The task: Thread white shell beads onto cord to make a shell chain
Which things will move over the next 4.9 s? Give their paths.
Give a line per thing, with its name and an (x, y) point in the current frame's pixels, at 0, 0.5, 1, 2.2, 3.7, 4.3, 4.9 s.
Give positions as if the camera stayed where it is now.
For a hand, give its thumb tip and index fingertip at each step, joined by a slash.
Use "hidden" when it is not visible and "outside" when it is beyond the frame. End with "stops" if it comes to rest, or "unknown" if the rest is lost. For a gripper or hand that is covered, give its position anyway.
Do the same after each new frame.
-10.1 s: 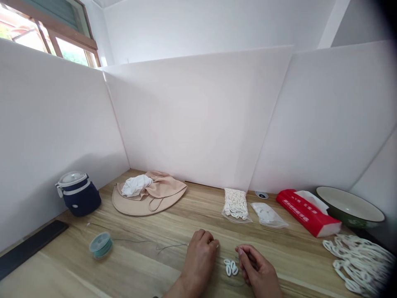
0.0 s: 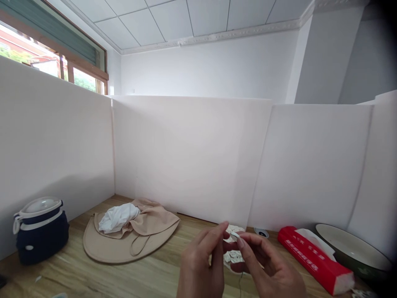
thin dark cord: (240, 284) (239, 283) (241, 286) (238, 284) (221, 286) (223, 287) (225, 283)
left hand: (223, 239)/(232, 224) (229, 238)/(235, 232) (225, 234)/(230, 236) (241, 243)/(236, 233) (233, 232)/(233, 245) (240, 239)/(237, 235) (238, 239)/(238, 232)

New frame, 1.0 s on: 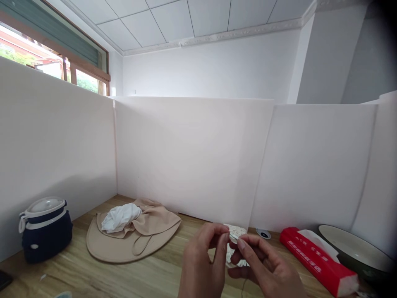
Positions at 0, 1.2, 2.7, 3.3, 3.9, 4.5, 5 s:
thin dark cord: (243, 286) (240, 284) (223, 285) stops
left hand: (227, 234)/(232, 237) (243, 243)/(238, 234) (235, 232)/(235, 245) (242, 239)/(239, 235) (240, 239)/(240, 233) (242, 241)/(240, 232) (240, 239)/(242, 235)

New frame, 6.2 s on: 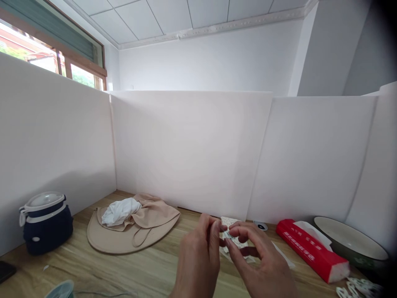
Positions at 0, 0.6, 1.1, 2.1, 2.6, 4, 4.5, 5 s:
thin dark cord: (223, 234) (218, 241) (220, 277) (213, 295) (236, 293) outside stops
white shell bead: (227, 235) (230, 241) (233, 247) hidden hidden hidden outside outside
left hand: (221, 221)/(225, 231) (219, 223)/(226, 237) (229, 222)/(244, 226) (242, 238)/(242, 245) outside unknown
right hand: (230, 239)/(229, 239) (218, 240)/(213, 239) (237, 228)/(230, 228) (259, 222)/(249, 225) (238, 236)/(239, 253) outside (235, 296)/outside (228, 280)/outside

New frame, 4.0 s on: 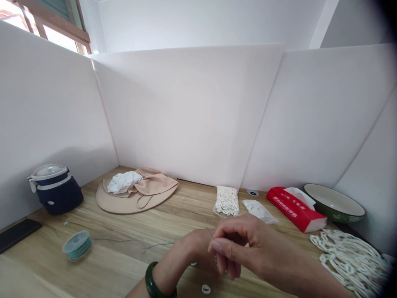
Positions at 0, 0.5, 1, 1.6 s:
thin dark cord: (163, 243) (164, 243) (162, 243) (213, 237)
right hand: (215, 248)/(221, 269) (216, 236)/(219, 258) (211, 226)/(215, 245) (213, 202)/(216, 220)

